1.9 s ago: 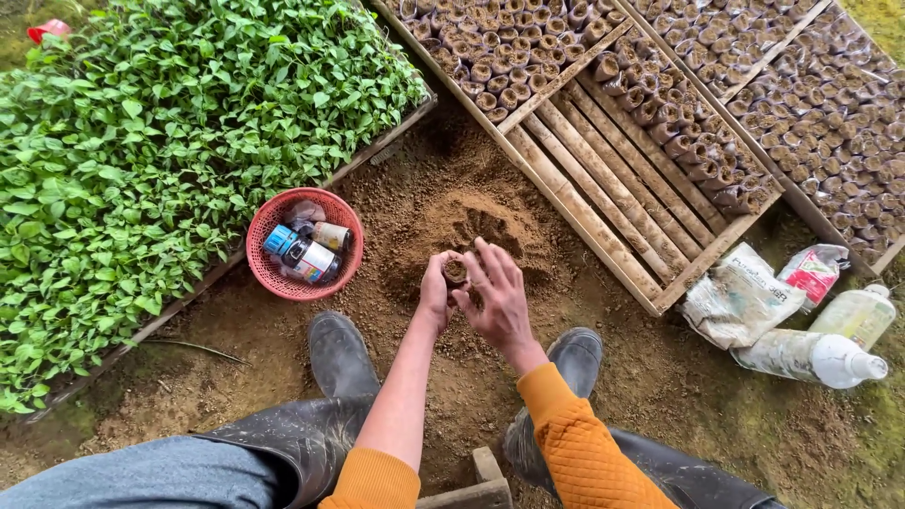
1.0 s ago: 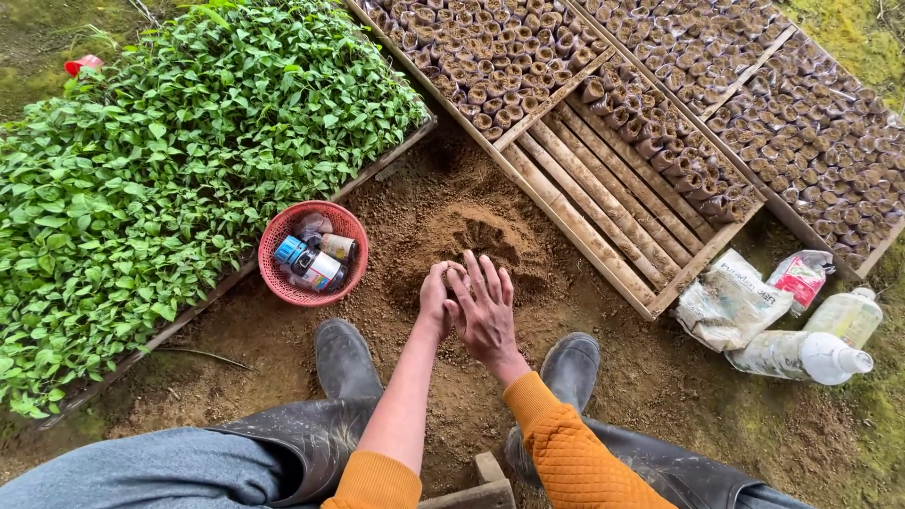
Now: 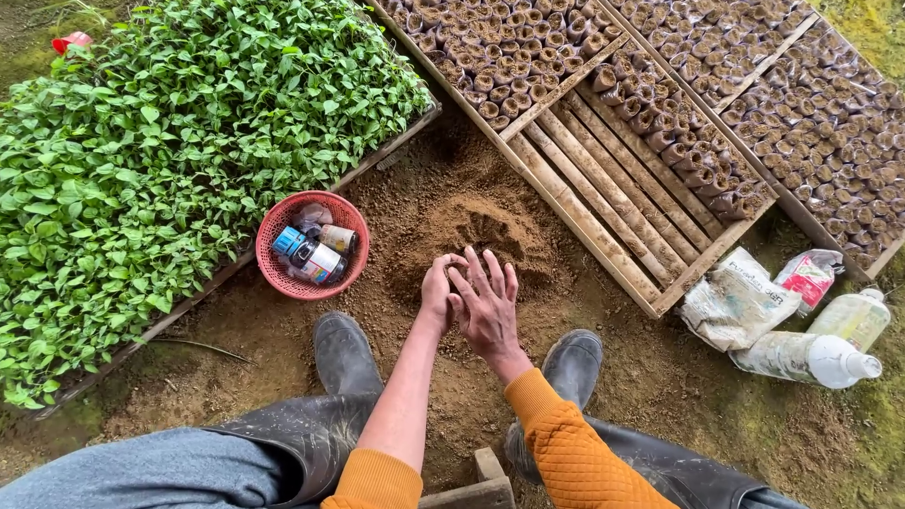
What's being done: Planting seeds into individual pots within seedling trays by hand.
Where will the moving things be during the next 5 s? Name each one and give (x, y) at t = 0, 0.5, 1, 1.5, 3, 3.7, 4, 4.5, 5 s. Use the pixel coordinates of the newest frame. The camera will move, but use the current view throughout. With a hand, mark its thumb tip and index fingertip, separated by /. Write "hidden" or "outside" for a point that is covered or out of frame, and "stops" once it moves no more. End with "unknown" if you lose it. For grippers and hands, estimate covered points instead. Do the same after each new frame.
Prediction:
small plastic seedling bag: (455, 276) (455, 277) (458, 269) (457, 269) (576, 252) (592, 101) (585, 85) (591, 82) (591, 78)
left hand: (448, 258)/(470, 267) (447, 259)/(467, 265) (453, 254)/(475, 259) (445, 248)/(469, 253) (505, 329)/(435, 297) (501, 343)/(426, 314) (507, 332)/(435, 310) stops
right hand: (448, 298)/(449, 273) (450, 299)/(454, 272) (454, 287)/(460, 263) (452, 285)/(459, 257) (558, 250)/(568, 241) (585, 98)/(592, 86) (580, 82)/(594, 68) (582, 83)/(602, 71) (586, 75)/(594, 70)

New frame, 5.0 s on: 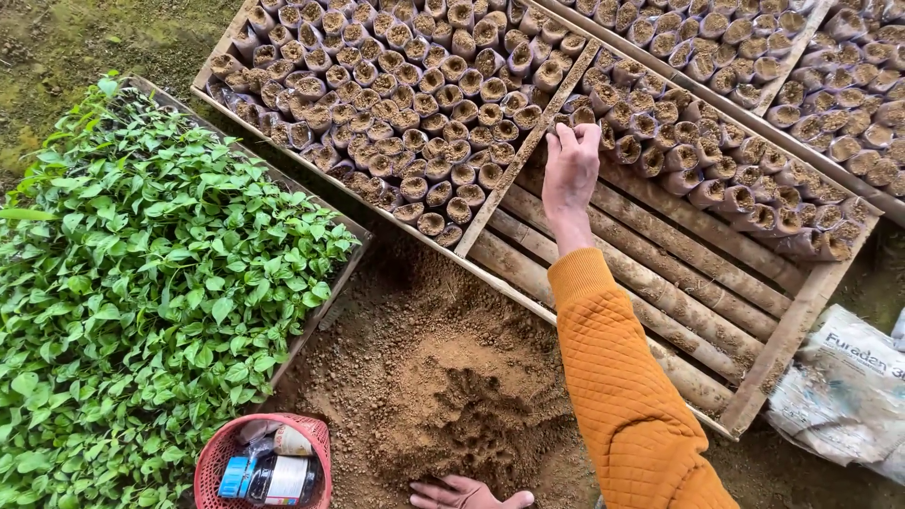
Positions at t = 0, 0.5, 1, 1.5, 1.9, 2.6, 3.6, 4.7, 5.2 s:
small plastic seedling bag: hidden hidden hidden hidden hidden hidden hidden (288, 485) outside
left hand: (536, 496)/(442, 481) (535, 496)/(442, 480) (535, 494)/(443, 479) (535, 494)/(442, 478) (535, 494)/(441, 471) outside/(433, 497) (389, 492)/(389, 477) (282, 501)/(284, 498) outside
right hand: (550, 135)/(560, 126) (558, 159)/(573, 134) (583, 139)/(589, 116) (580, 131)/(585, 132) (613, 248)/(622, 225) (511, 495)/(535, 460) outside/(507, 484) (504, 500)/(521, 474) outside

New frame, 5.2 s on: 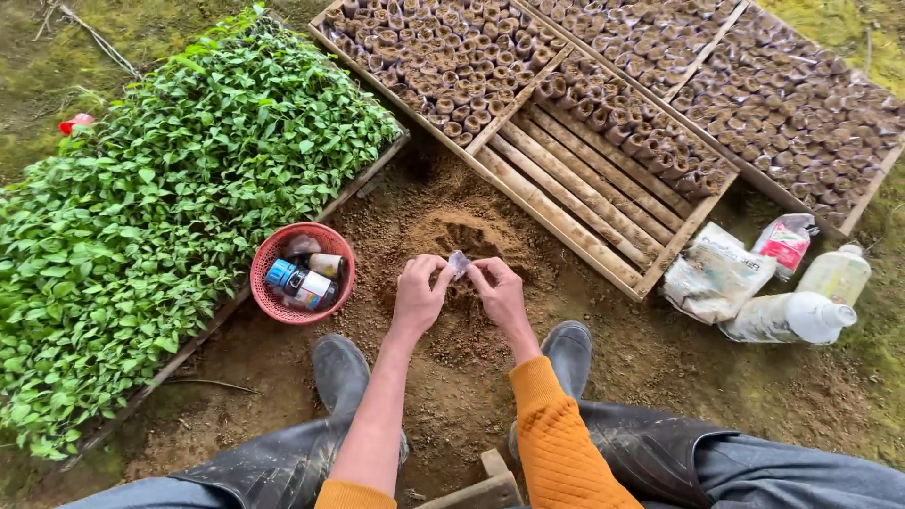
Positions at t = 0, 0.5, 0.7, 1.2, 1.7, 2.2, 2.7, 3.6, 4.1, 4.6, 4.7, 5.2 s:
small plastic seedling bag: (457, 264) (462, 271) (460, 270) (464, 278) (464, 270) (462, 272) (452, 277) (454, 272) (456, 277) (446, 284) (444, 285) (436, 290)
left hand: (452, 265)/(450, 272) (453, 274)/(454, 277) (438, 273)/(440, 262) (460, 277)/(461, 272) (431, 258)/(433, 252) (448, 259)/(443, 256) (447, 275)/(430, 259) (445, 271)/(435, 259) (449, 266)/(447, 257) (432, 304)/(423, 303) (424, 306)/(417, 315) (464, 316)/(453, 308)
right hand: (464, 267)/(467, 264) (467, 269)/(466, 267) (468, 266)/(467, 265) (469, 271)/(467, 273) (476, 268)/(474, 271) (471, 272)/(469, 271) (458, 283)/(455, 283) (446, 280)/(450, 268) (442, 284)/(443, 285) (440, 300)/(443, 269) (426, 304)/(424, 267) (455, 283)/(447, 272)

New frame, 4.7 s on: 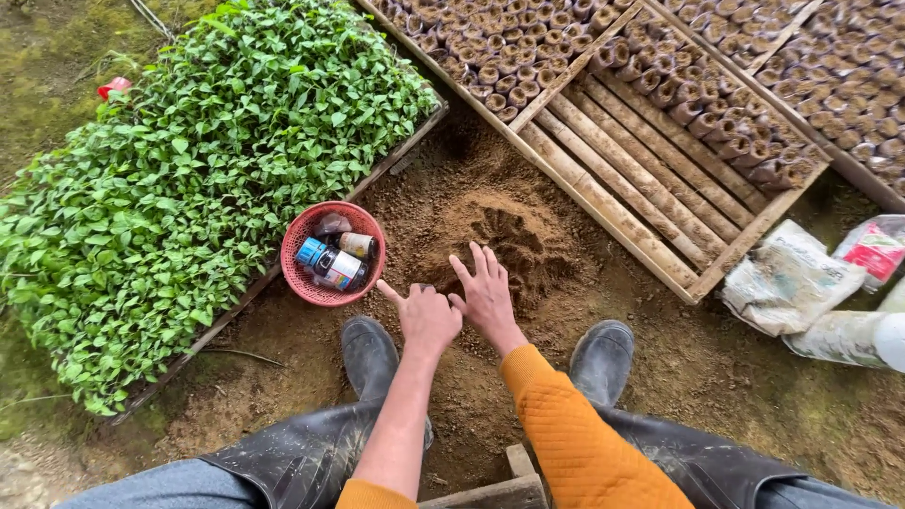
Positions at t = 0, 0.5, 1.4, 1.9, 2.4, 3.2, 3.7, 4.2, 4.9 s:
small plastic seedling bag: (475, 281) (466, 284) (469, 287) (460, 290) (466, 291) (435, 296) (465, 286) (453, 302) (452, 292)
left hand: (453, 302)/(444, 309) (494, 313)/(483, 304) (492, 318)/(484, 305) (478, 324)/(473, 314) (480, 326)/(482, 314) (453, 331)/(455, 322) (480, 319)/(481, 310) (471, 335)/(472, 325) (470, 326)/(468, 315)
right hand: (454, 297)/(455, 259) (486, 276)/(478, 263) (486, 289)/(482, 271) (481, 276)/(502, 272) (488, 280)/(487, 262) (480, 259)/(492, 264) (503, 267)/(504, 251) (480, 284)/(478, 273) (486, 262)/(494, 276)

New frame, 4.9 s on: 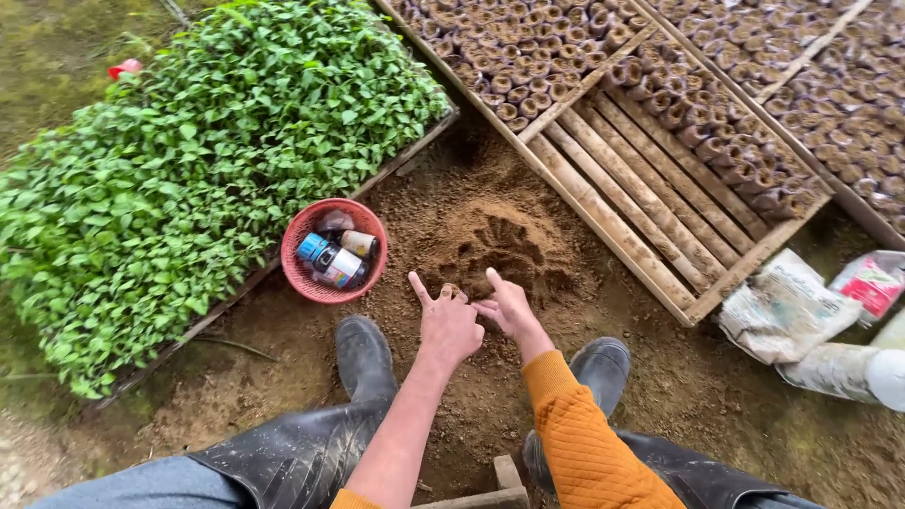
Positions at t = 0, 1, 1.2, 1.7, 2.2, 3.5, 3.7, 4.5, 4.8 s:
small plastic seedling bag: (454, 294) (452, 299) (440, 302) (475, 294) (459, 288) (485, 295) (489, 295) (465, 294) (460, 291)
left hand: (470, 329)/(469, 319) (473, 333)/(465, 321) (462, 335)/(455, 324) (486, 333)/(487, 319) (474, 323)/(473, 314) (498, 333)/(492, 315) (492, 324)/(495, 310) (454, 275)/(473, 280) (449, 273)/(468, 274)
right hand: (490, 267)/(496, 282) (479, 289)/(488, 263) (464, 311)/(467, 284) (485, 297)/(484, 273) (477, 302)/(490, 296) (502, 306)/(488, 300) (501, 306)/(494, 304) (505, 290)/(517, 264) (495, 309)/(488, 294)

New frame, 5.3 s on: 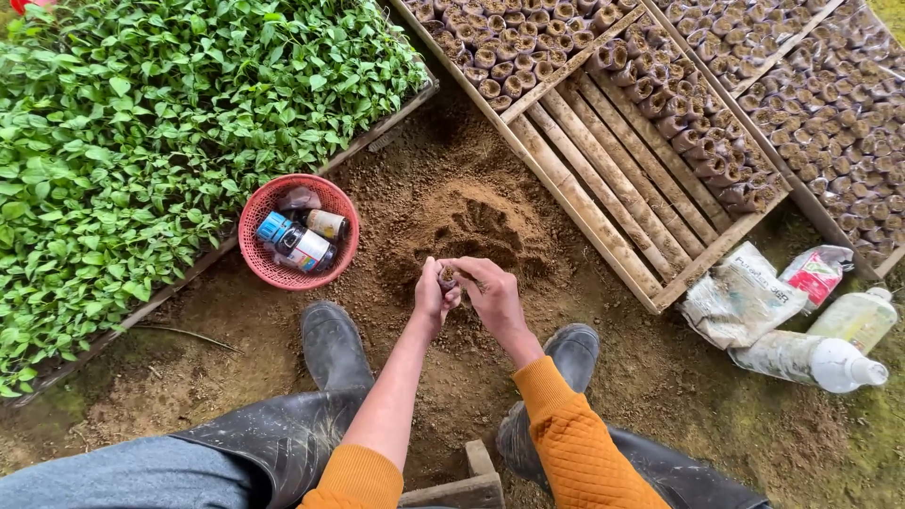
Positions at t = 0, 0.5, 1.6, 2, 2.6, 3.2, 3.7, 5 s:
right hand: (456, 275)/(451, 262) (496, 262)/(495, 276) (456, 286)/(457, 278) (454, 288)/(450, 275) (446, 292)/(453, 284) (469, 290)/(473, 263) (471, 270)/(465, 262) (464, 285)/(447, 272)

